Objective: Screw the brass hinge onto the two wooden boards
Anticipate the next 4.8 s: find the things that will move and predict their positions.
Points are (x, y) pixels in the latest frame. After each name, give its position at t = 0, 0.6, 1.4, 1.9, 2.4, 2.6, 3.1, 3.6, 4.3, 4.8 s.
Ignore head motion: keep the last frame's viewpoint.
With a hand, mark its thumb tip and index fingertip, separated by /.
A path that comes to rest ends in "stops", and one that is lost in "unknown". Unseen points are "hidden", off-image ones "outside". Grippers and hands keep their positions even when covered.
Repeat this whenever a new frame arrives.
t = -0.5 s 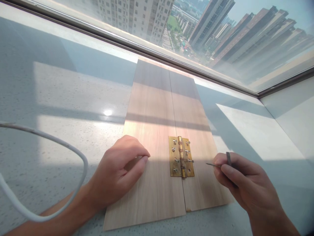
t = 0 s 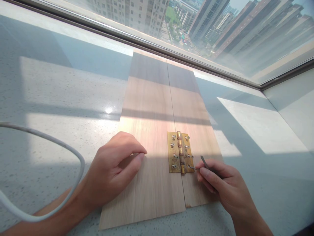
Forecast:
black-handled screwdriver: (210, 168) (206, 169) (205, 171) (206, 171) (206, 172) (206, 174) (206, 173) (204, 174) (205, 174) (203, 172)
right hand: (199, 166)/(196, 169) (195, 165)/(192, 170) (194, 166)/(192, 167) (191, 168)/(193, 164) (193, 166)/(192, 168) (195, 169)/(193, 167) (194, 166)/(193, 172) (194, 170)/(193, 169) stops

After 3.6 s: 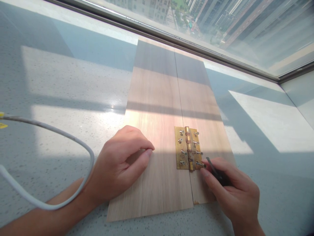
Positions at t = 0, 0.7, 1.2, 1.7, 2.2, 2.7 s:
black-handled screwdriver: (215, 172) (216, 172) (214, 170) (221, 170) (217, 166) (222, 170)
right hand: (204, 167)/(202, 166) (202, 165)/(201, 168) (204, 166)/(201, 166) (204, 165)/(211, 171) (203, 162)/(208, 170) (204, 166)/(203, 160)

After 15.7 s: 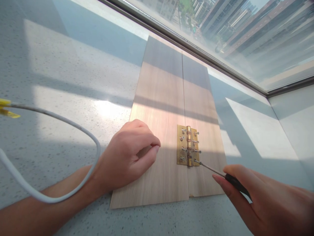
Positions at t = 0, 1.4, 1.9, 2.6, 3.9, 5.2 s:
left hand: (156, 145)/(158, 152) (269, 197)/(276, 198) (290, 215)/(292, 229) (294, 178)/(275, 191) (192, 130)/(180, 151) (219, 128)/(186, 149)

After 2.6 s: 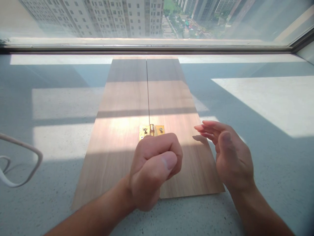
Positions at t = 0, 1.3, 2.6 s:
left hand: (180, 155)/(166, 173) (111, 129)/(98, 150) (103, 123)/(99, 147)
right hand: (222, 132)/(204, 123) (163, 162)/(173, 132) (160, 176)/(168, 136)

